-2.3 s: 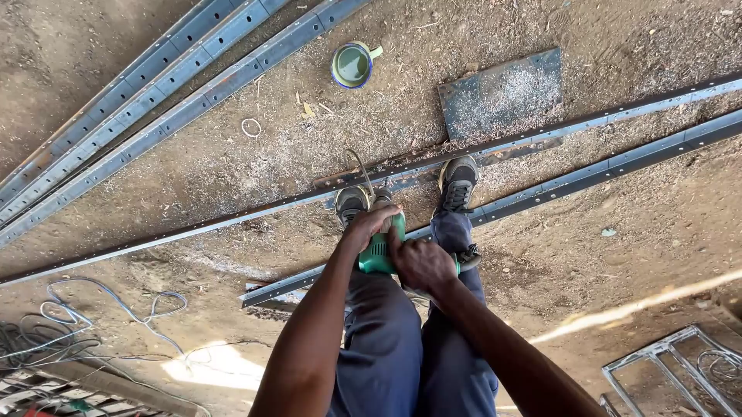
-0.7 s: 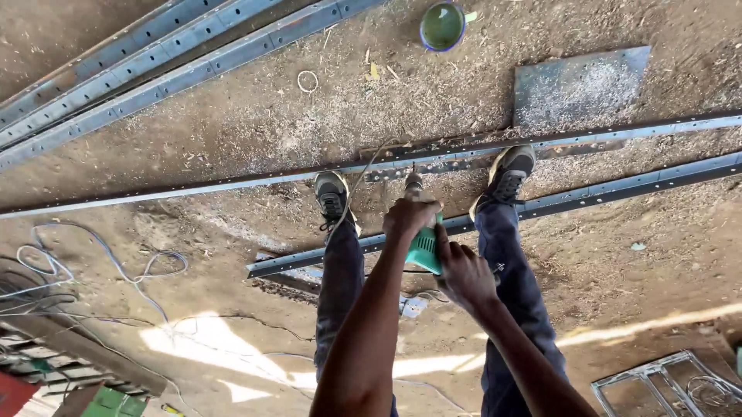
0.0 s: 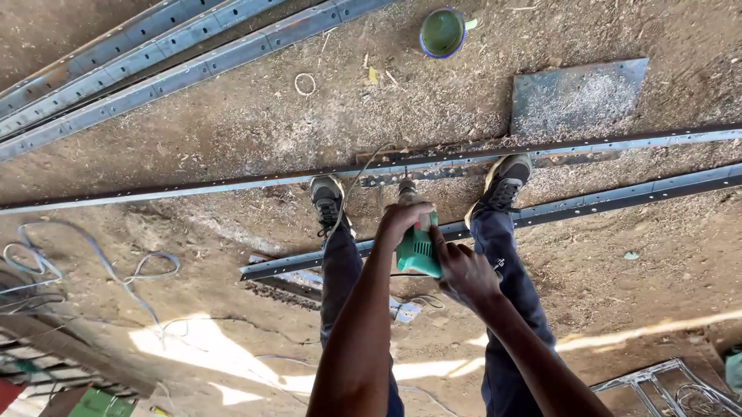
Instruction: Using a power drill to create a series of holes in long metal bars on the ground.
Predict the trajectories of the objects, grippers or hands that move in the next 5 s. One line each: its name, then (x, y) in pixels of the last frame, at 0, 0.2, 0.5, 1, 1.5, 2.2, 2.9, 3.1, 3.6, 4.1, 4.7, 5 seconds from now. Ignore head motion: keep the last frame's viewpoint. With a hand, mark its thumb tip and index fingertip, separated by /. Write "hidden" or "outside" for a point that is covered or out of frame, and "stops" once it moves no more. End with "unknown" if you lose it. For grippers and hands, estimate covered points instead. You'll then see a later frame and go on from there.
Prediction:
green power drill: (416, 243) (415, 242) (413, 237) (398, 233) (405, 233) (408, 231) (409, 231) (408, 231) (413, 237) (411, 232) stops
left hand: (447, 203)/(409, 204) (439, 204)/(408, 210) (434, 196)/(407, 208) (424, 193)/(399, 203) (435, 191)/(400, 200) (439, 193)/(404, 204) (443, 198)/(406, 202) (438, 200)/(406, 205) (453, 209)/(412, 207) (442, 210)/(404, 206) (452, 206)/(418, 212) (457, 206)/(420, 212)
right hand: (444, 276)/(435, 228) (444, 272)/(430, 223) (446, 259)/(429, 220) (423, 259)/(418, 217) (431, 257)/(426, 216) (432, 249)/(429, 222) (431, 253)/(434, 219) (429, 256)/(434, 220) (431, 263)/(434, 230) (430, 261)/(439, 227) (425, 259)/(433, 224) (425, 257)/(434, 223)

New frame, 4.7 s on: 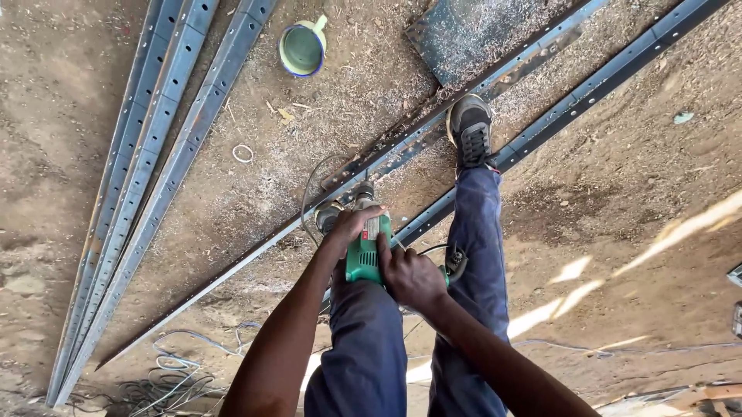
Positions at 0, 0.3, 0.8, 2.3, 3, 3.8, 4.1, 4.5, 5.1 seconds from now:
left hand: (390, 211)/(375, 223) (389, 211)/(373, 224) (388, 204)/(369, 212) (379, 217)/(370, 224) (392, 224)/(357, 221) (396, 221)/(362, 224) stops
right hand: (392, 269)/(383, 234) (392, 267)/(383, 233) (397, 264)/(380, 232) (388, 272)/(375, 240) (390, 277)/(383, 255) (393, 271)/(380, 246) (393, 271)/(380, 244) (396, 273)/(386, 253) (397, 269)/(382, 241)

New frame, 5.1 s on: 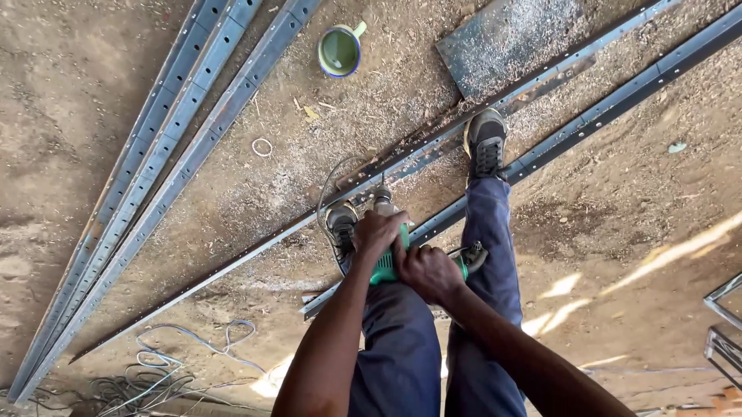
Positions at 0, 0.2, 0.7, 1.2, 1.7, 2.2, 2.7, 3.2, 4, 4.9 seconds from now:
green power drill: (388, 251) (387, 250) (385, 251) (384, 249) (385, 249) (389, 245) (398, 270) (399, 320) (394, 330) (423, 257)
left hand: (414, 218)/(384, 223) (412, 217)/(383, 223) (410, 215)/(383, 222) (412, 213)/(382, 221) (411, 215)/(383, 220) (408, 211)/(387, 220) (416, 231)/(384, 233) (394, 283)/(369, 260) (392, 299)/(354, 285) (425, 223)/(390, 224)
right hand: (415, 267)/(403, 239) (414, 265)/(401, 236) (413, 264)/(403, 243) (411, 262)/(399, 237) (412, 261)/(399, 236) (416, 255)/(404, 239) (432, 289)/(408, 250) (442, 127)/(455, 148) (506, 97)/(513, 117) (464, 275)/(424, 243)

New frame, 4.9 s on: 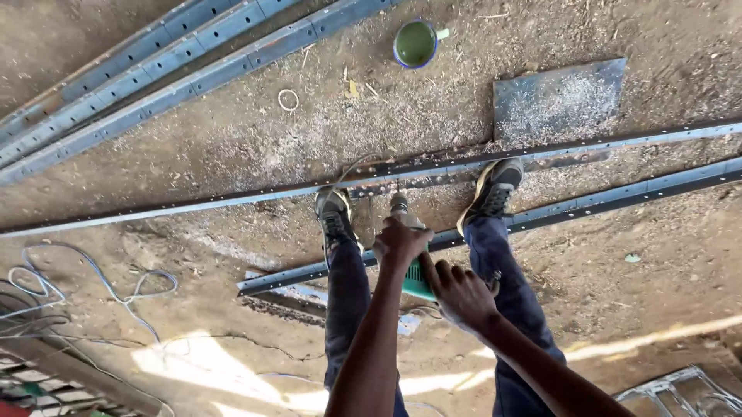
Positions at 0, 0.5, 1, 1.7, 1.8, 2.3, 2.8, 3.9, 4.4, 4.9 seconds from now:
green power drill: (414, 266) (415, 263) (409, 261) (414, 249) (412, 251) (404, 248) (400, 245) (412, 246) stops
left hand: (431, 233)/(390, 223) (433, 231)/(389, 221) (427, 223)/(392, 217) (441, 207)/(394, 206) (443, 211)/(401, 211) (442, 211)/(402, 211) (440, 209)/(397, 211) (443, 218)/(404, 215) (417, 243)/(412, 228) (441, 218)/(401, 215)
right hand: (444, 298)/(424, 251) (445, 296)/(424, 247) (438, 293)/(420, 251) (447, 269)/(438, 235) (442, 272)/(434, 233) (436, 270)/(431, 231) (426, 267)/(426, 227) (445, 267)/(441, 227) stops

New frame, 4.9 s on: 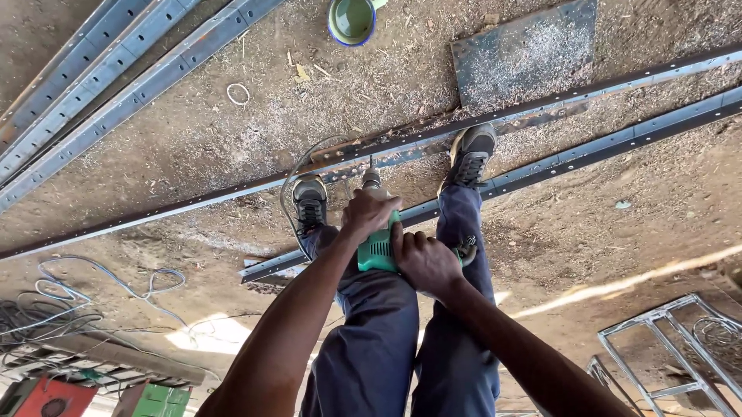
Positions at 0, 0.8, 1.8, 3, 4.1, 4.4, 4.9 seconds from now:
left hand: (408, 203)/(372, 202) (402, 218)/(375, 202) (405, 199)/(367, 201) (409, 199)/(369, 201) (407, 197)/(369, 202) stops

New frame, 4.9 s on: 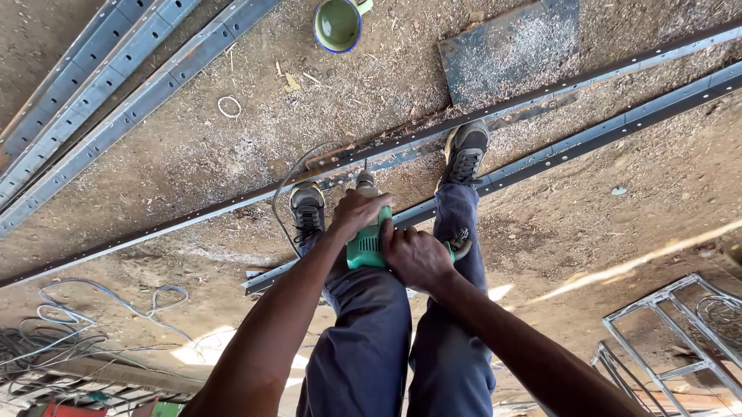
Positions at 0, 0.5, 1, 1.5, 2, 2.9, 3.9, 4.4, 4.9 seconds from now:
green power drill: (368, 236) (367, 234) (369, 236) (371, 245) (369, 246) (369, 245) (376, 260) (395, 252) (401, 246)
left hand: (401, 197)/(364, 204) (397, 194)/(363, 202) (401, 199)/(366, 204) (406, 203)/(365, 208) (408, 209)/(365, 203) (402, 212)/(364, 210) (409, 221)/(368, 214) (425, 212)/(385, 205) (430, 209)/(390, 202)
right hand: (398, 251)/(390, 218) (396, 250)/(388, 217) (398, 252)/(392, 218) (396, 267)/(390, 248) (394, 267)/(396, 263) (398, 270)/(402, 268) (405, 276)/(393, 262) (426, 273)/(409, 250) (432, 270)/(415, 241)

